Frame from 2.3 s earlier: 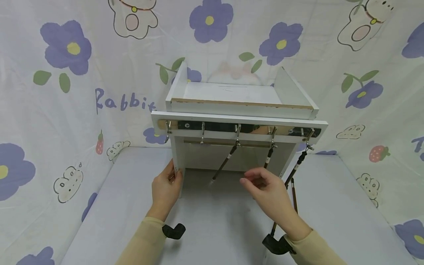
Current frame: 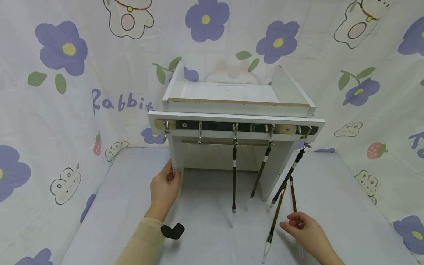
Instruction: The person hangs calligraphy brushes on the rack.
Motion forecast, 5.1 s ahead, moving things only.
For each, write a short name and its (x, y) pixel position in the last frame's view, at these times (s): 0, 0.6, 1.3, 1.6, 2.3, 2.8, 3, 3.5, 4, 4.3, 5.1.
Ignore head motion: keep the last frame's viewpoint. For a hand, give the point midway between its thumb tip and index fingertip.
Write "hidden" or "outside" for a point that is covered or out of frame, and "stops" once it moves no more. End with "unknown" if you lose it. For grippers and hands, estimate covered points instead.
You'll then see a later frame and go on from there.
reddish-brown calligraphy brush: (295, 211) (295, 211) (291, 211) (292, 211) (293, 211) (295, 212) (298, 210) (305, 193) (305, 191) (305, 192) (311, 179)
right hand: (280, 212) (288, 205) (288, 201) (288, 200) (289, 200) (290, 201) (291, 200) (297, 185) (297, 179) (297, 178) (302, 176)

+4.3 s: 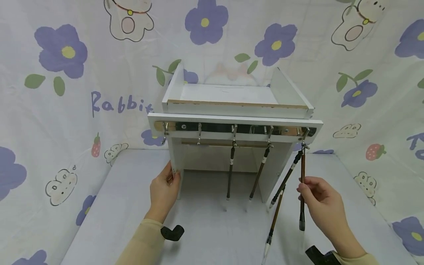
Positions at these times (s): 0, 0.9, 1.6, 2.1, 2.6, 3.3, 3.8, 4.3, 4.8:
reddish-brown calligraphy brush: (303, 193) (310, 181) (286, 186) (257, 189) (238, 194) (223, 191) (222, 189) stops
right hand: (296, 179) (301, 177) (280, 183) (257, 187) (240, 189) (229, 186) stops

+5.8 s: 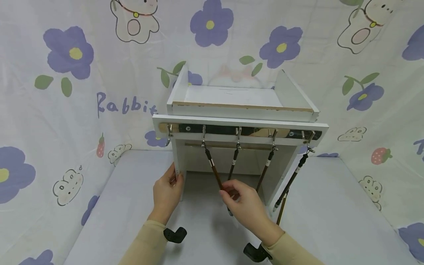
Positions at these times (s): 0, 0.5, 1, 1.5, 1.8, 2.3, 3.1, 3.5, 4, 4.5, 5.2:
reddish-brown calligraphy brush: (220, 185) (204, 173) stops
brown calligraphy brush: (280, 219) (280, 219) (280, 219) (280, 219) (280, 219) (280, 219) (280, 219) (280, 222) (281, 222) (290, 221) (293, 223)
right hand: (224, 185) (226, 186) (242, 190) (259, 195) (264, 197) (273, 198) (277, 200) (279, 197) (283, 198) (289, 202) (290, 202)

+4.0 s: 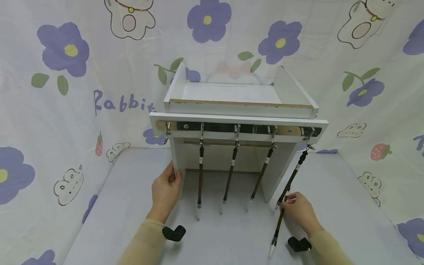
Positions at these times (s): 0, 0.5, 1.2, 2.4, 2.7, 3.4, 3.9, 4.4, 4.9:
brown calligraphy brush: (280, 221) (288, 219) (292, 221) (300, 204) (304, 189) hidden hidden hidden hidden
right hand: (282, 195) (288, 198) (289, 199) (302, 177) (310, 169) (275, 168) (262, 171) (258, 173) (251, 175)

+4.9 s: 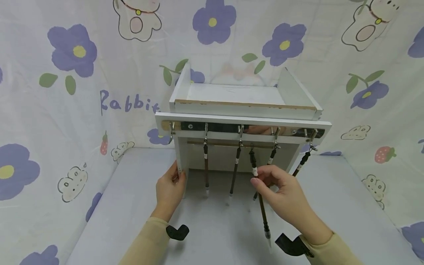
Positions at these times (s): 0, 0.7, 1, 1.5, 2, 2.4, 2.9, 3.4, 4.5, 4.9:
brown calligraphy brush: (260, 197) (241, 196) (230, 196) (215, 196) (204, 194) (200, 190) (197, 187) (197, 190) (197, 180) (197, 180)
right hand: (254, 175) (234, 176) (222, 176) (206, 176) (194, 174) (190, 169) (189, 167) (191, 168) (192, 166) (191, 164)

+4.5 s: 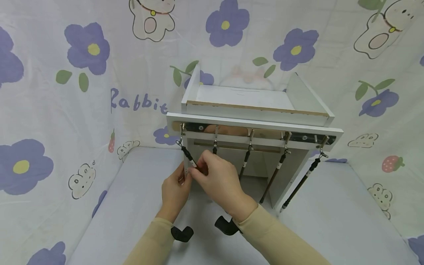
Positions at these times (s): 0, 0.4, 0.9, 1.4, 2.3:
right hand: (200, 167) (200, 165) (202, 168) (207, 182) unknown

